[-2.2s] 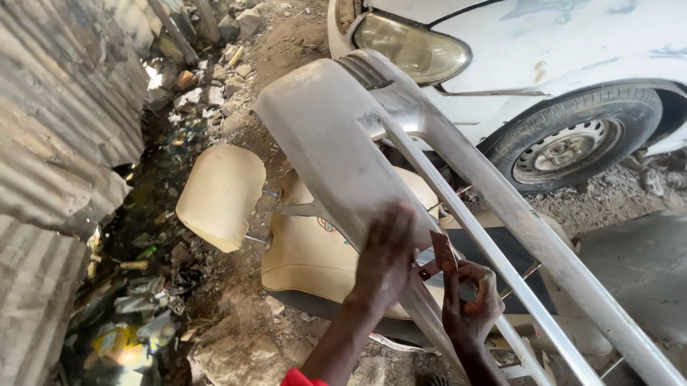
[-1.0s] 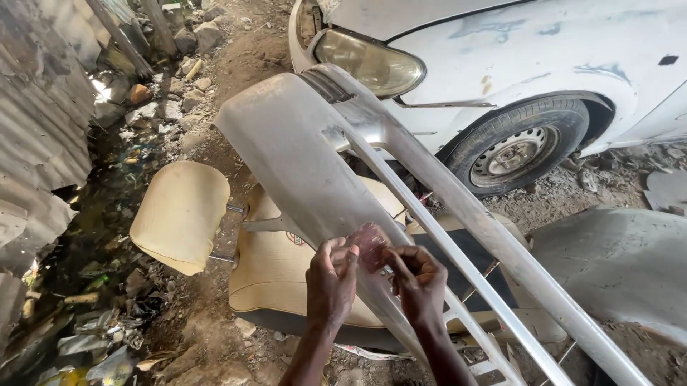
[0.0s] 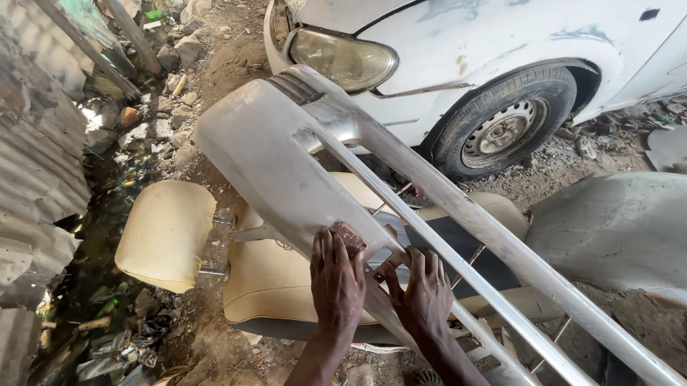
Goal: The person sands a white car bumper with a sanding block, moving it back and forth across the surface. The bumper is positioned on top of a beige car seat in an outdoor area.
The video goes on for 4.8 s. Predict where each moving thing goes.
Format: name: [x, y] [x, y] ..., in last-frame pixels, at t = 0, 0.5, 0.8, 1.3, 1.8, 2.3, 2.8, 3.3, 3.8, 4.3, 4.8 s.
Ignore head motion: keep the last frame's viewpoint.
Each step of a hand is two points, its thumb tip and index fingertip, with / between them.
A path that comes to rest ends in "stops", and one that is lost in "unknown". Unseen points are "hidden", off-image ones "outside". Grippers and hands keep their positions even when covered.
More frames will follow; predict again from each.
reddish-brown sanding block: [347, 239] [352, 245] [353, 235] [361, 239] [357, 235] [346, 215] [356, 221] [368, 237] [360, 229] [344, 214] [346, 216]
left hand: [361, 254]/[335, 233] [356, 272]/[348, 235] [371, 256]/[353, 231] [382, 257]/[357, 228] [382, 255]/[358, 227] [378, 237]/[346, 208] [395, 243]/[355, 214] [407, 256]/[364, 226] [403, 249]/[362, 220] [389, 235]/[348, 209] [392, 237]/[351, 212]
right hand: [386, 268]/[407, 253] [385, 268]/[405, 254] [386, 265]/[407, 254] [389, 264]/[406, 252] [405, 260]/[405, 251] stops

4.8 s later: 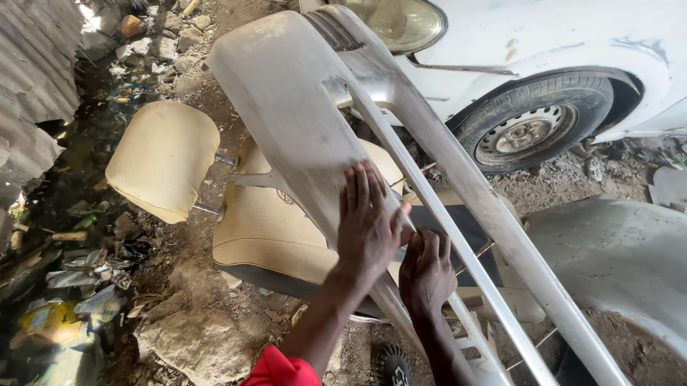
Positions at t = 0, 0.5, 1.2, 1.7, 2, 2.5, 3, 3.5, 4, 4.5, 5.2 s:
reddish-brown sanding block: [367, 177] [370, 189] [362, 173] [364, 175] [361, 187] [355, 184] [345, 183] [339, 189] [339, 206] [347, 222] [347, 216]
left hand: [410, 208]/[373, 174] [417, 216]/[374, 181] [406, 201]/[364, 165] [397, 204]/[367, 171] [401, 214]/[364, 179] [394, 210]/[356, 175] [386, 205]/[344, 176] [384, 209]/[338, 182] [390, 222]/[338, 194] [400, 239]/[346, 211] [405, 238]/[345, 206]

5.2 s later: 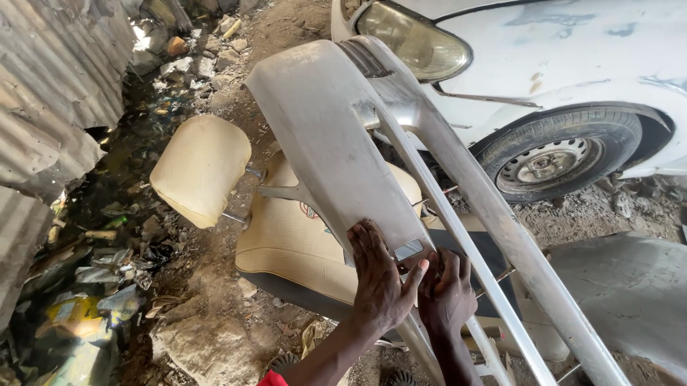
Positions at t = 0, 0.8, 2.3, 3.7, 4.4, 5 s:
reddish-brown sanding block: [369, 236] [363, 233] [353, 223] [363, 232] [350, 212] [358, 232]
left hand: [425, 261]/[367, 226] [422, 255]/[365, 222] [405, 243]/[351, 210] [418, 256]/[363, 221] [406, 238]/[351, 204] [418, 262]/[359, 224]

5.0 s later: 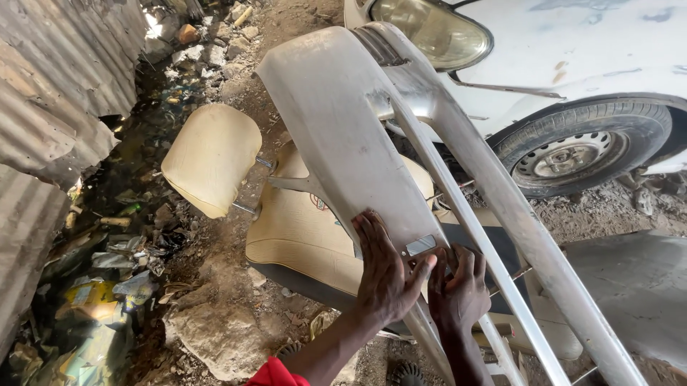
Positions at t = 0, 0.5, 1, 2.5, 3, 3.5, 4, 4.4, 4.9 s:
reddish-brown sanding block: [371, 225] [368, 224] [364, 227] [363, 206] [358, 199] [353, 193] [363, 206] [363, 208] [365, 211]
left hand: [433, 258]/[372, 217] [425, 248]/[368, 214] [422, 245]/[363, 217] [423, 234]/[366, 195] [410, 224]/[358, 188] [404, 218]/[354, 185] [417, 233]/[361, 195] [418, 237]/[365, 199] [401, 231]/[364, 203]

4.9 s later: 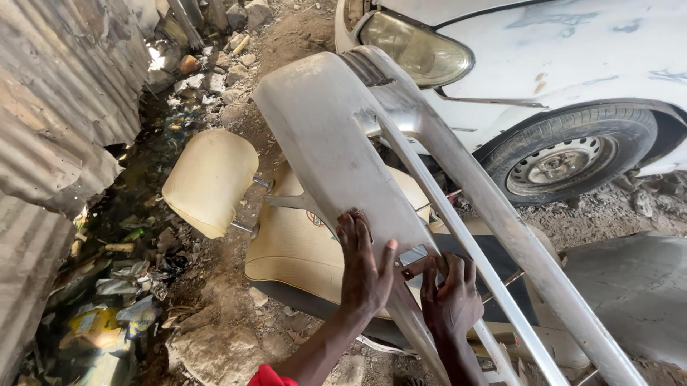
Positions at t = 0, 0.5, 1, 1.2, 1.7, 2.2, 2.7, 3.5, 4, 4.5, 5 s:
reddish-brown sanding block: [356, 225] [357, 227] [360, 226] [356, 236] [353, 239] [354, 242] [350, 238] [354, 238] [347, 224] [343, 222] [341, 220]
left hand: [391, 243]/[356, 217] [373, 233]/[351, 218] [367, 239]/[347, 219] [364, 247]/[344, 226] [354, 244]/[339, 231] [355, 238]/[347, 233] [354, 230]/[339, 229] [357, 232]/[346, 236] [353, 223]/[342, 231] [348, 218]/[337, 227] [346, 217]/[336, 225]
right hand: [433, 263]/[440, 258] [431, 261]/[443, 262] [431, 258]/[444, 259] [431, 260]/[441, 263] [429, 257]/[441, 259] [428, 252]/[440, 258] stops

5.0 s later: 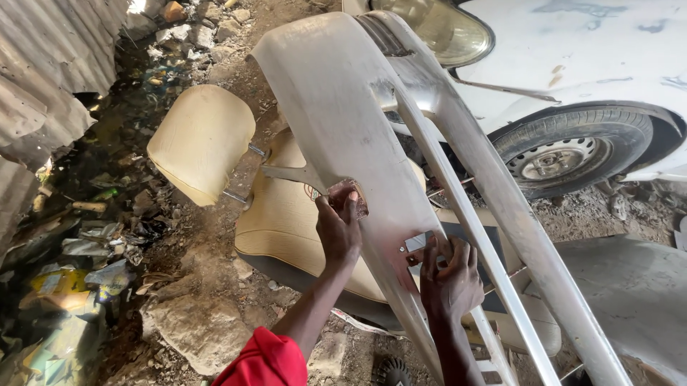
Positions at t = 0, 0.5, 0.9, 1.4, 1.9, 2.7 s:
reddish-brown sanding block: [347, 199] [345, 195] [346, 196] [353, 207] [360, 214] [363, 218]
left hand: [353, 197]/[340, 205] [352, 193]/[338, 201] [352, 194]/[339, 200] [360, 205]/[347, 208] [366, 212]/[352, 216] [365, 215]/[354, 212]

